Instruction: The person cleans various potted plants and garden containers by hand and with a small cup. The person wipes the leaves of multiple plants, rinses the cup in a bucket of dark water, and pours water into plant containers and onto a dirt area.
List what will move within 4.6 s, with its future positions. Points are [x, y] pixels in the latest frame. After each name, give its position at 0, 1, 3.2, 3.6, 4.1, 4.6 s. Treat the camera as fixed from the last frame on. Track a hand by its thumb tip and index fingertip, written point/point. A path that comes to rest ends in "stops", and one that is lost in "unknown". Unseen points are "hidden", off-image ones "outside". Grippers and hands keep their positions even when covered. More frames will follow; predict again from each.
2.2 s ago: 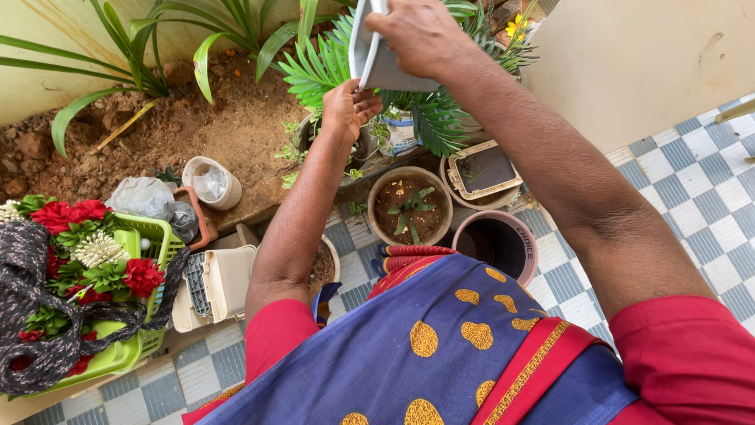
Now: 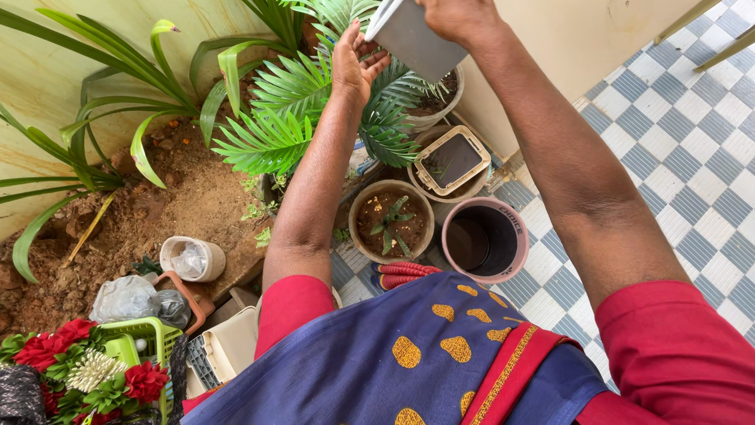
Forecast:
grey plastic mug with white rim: [415, 38] [414, 41] hidden hidden [419, 14] [417, 34]

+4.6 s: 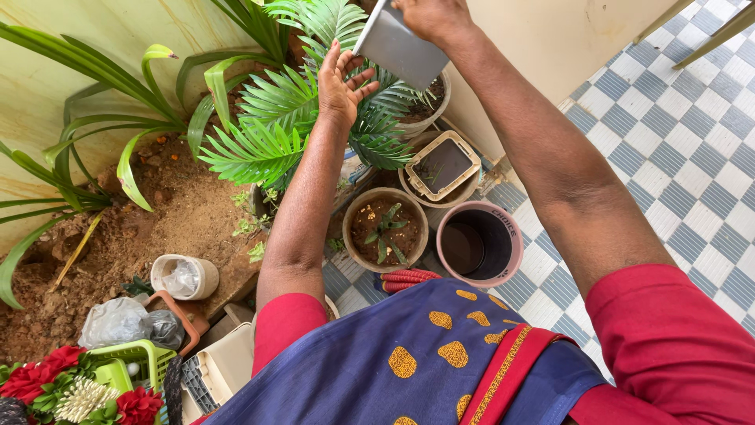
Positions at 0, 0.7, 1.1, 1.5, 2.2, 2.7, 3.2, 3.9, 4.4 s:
grey plastic mug with white rim: [401, 44] [385, 27] [395, 49] [393, 50] [390, 52] [364, 20] [407, 84] [454, 152] [473, 205]
left hand: [332, 45]/[354, 50] [321, 50]/[346, 56] [333, 52]/[351, 61] [325, 56]/[351, 65] [326, 52]/[348, 61] [319, 51]/[328, 49] [394, 94]/[383, 89] [441, 160]/[428, 155] [464, 213]/[450, 209]
right hand: [398, 2]/outside [357, 2]/outside [388, 10]/[396, 4] unknown

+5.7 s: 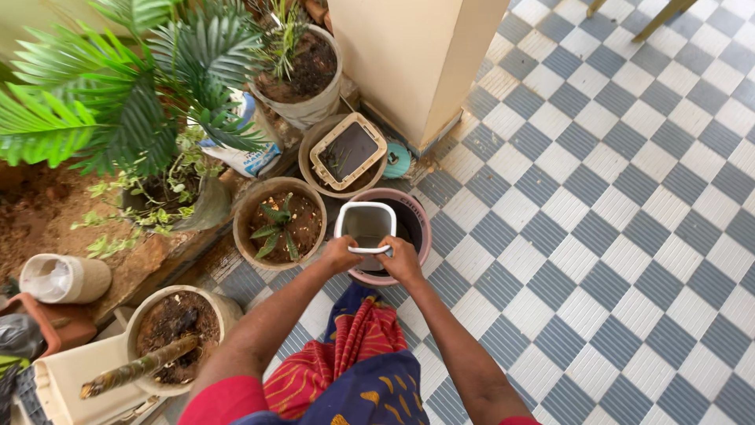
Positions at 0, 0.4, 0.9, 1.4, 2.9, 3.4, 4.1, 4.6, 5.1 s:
grey plastic mug with white rim: [367, 231] [384, 232] [386, 237] [383, 244] [385, 238] [381, 224] [370, 178] [342, 155] [270, 118]
left hand: [362, 260]/[354, 247] [378, 261]/[373, 247] [382, 254]/[378, 241] [381, 253]/[376, 232] [381, 246]/[378, 256] [378, 233]/[376, 243] [362, 179]/[367, 188] [333, 158]/[339, 166] [261, 124]/[275, 132]
right hand: [375, 254]/[382, 249] [391, 253]/[396, 248] [391, 253]/[397, 250] [391, 248]/[395, 248] [394, 251]/[394, 245] [398, 242]/[399, 234] [390, 195]/[391, 185] [360, 169]/[359, 158] [285, 135]/[283, 122]

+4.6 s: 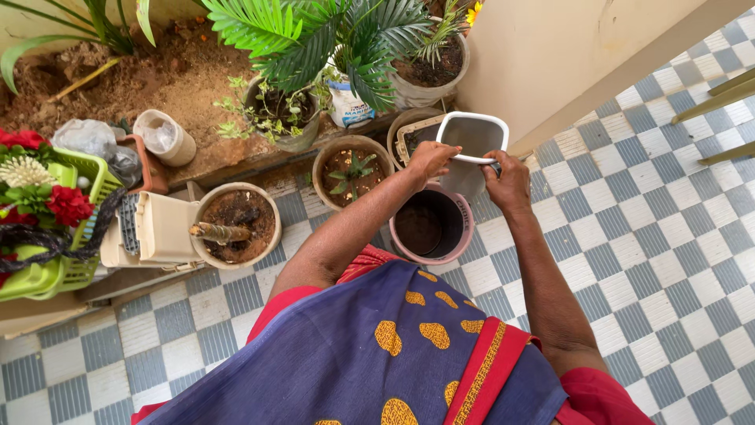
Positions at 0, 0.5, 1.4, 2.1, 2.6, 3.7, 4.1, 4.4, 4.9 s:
grey plastic mug with white rim: [470, 150] [438, 101] [366, 49] outside outside outside outside outside outside
left hand: [458, 149]/[455, 156] [425, 101]/[427, 110] [346, 52]/[354, 55] [384, 1]/[387, 7] outside outside outside outside outside
right hand: [483, 167]/[486, 159] [450, 119]/[453, 110] [380, 66]/[380, 53] [429, 0]/outside outside outside outside outside outside

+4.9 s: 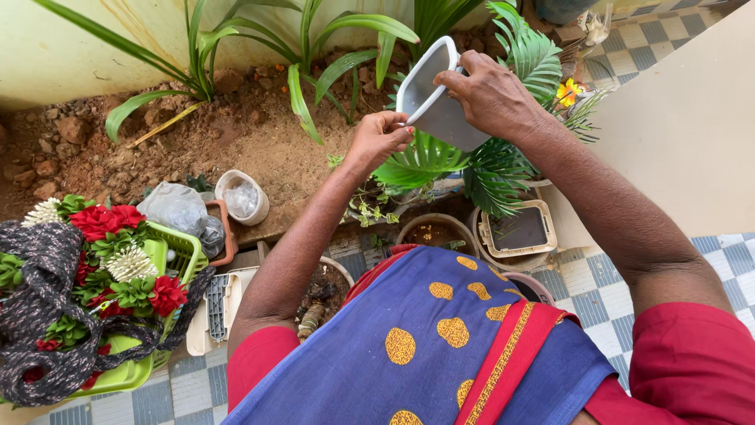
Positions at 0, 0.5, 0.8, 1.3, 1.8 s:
left hand: [411, 129]/[410, 119] [416, 131]/[417, 125] [414, 134]/[414, 127] [415, 137]/[416, 130] [416, 144]/[417, 136]
right hand: [454, 94]/[438, 78] [452, 95]/[439, 82] [450, 98]/[436, 85] [452, 102]/[434, 90] [450, 108]/[433, 97]

